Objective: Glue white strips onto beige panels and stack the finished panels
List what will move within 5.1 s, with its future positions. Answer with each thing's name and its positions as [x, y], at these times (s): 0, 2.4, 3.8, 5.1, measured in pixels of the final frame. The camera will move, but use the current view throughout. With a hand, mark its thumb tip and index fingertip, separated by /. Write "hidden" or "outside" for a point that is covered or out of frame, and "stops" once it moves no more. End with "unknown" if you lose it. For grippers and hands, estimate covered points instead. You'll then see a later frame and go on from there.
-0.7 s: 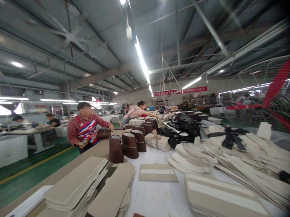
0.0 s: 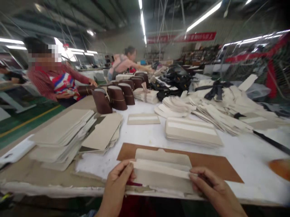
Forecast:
white strip: [161, 168] [164, 158] [161, 155] [163, 156]
left hand: [132, 163]/[134, 165] [139, 156]/[142, 155] [138, 154]/[139, 154] [138, 154]/[140, 155]

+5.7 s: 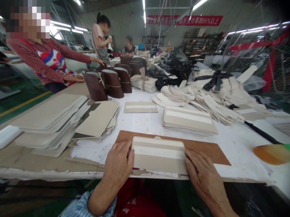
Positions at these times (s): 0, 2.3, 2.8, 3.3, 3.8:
beige panel with white band: [158, 155] [179, 115] stops
white strip: [158, 142] [181, 107] stops
left hand: [130, 149]/[132, 143] [140, 125]/[137, 117] [135, 124]/[135, 119] [136, 126]/[138, 121] [136, 129]/[138, 122]

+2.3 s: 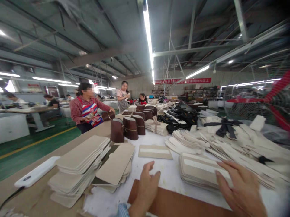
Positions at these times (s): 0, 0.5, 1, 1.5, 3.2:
beige panel with white band: [155, 152] [155, 152] [154, 153] [154, 151] [182, 208]
left hand: [157, 173]/[154, 162] [152, 171]/[152, 164] [152, 174]/[155, 168] [153, 178]/[155, 169] unknown

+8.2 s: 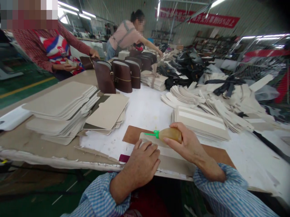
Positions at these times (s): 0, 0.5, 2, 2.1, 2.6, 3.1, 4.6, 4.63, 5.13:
glue bottle with green nozzle: [169, 135] [164, 133] [166, 130] [167, 130] [161, 129] [169, 130] [185, 132] [186, 132] [201, 137]
right hand: [164, 137]/[169, 129] [160, 134]/[163, 129] [161, 132]/[165, 129] [161, 132]/[166, 129] [156, 131]/[160, 127] [165, 132]/[168, 128] [181, 134]/[184, 132] [182, 134]/[185, 132] [197, 137]/[200, 136]

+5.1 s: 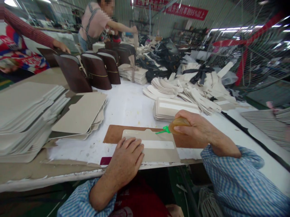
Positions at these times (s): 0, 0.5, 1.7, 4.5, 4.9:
glue bottle with green nozzle: [179, 125] [193, 129] [219, 130] [231, 127] [231, 127]
right hand: [175, 127]/[178, 125] [190, 130]/[193, 129] [225, 126]/[222, 124] [205, 103]/[204, 105] unknown

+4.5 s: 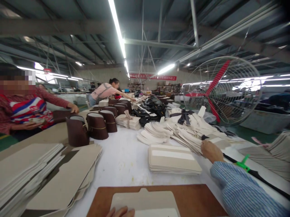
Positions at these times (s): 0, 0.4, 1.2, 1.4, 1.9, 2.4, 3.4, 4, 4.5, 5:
white strip: hidden hidden outside [142, 213] [146, 200] [147, 200] [148, 200] [148, 199] [145, 197] [144, 197]

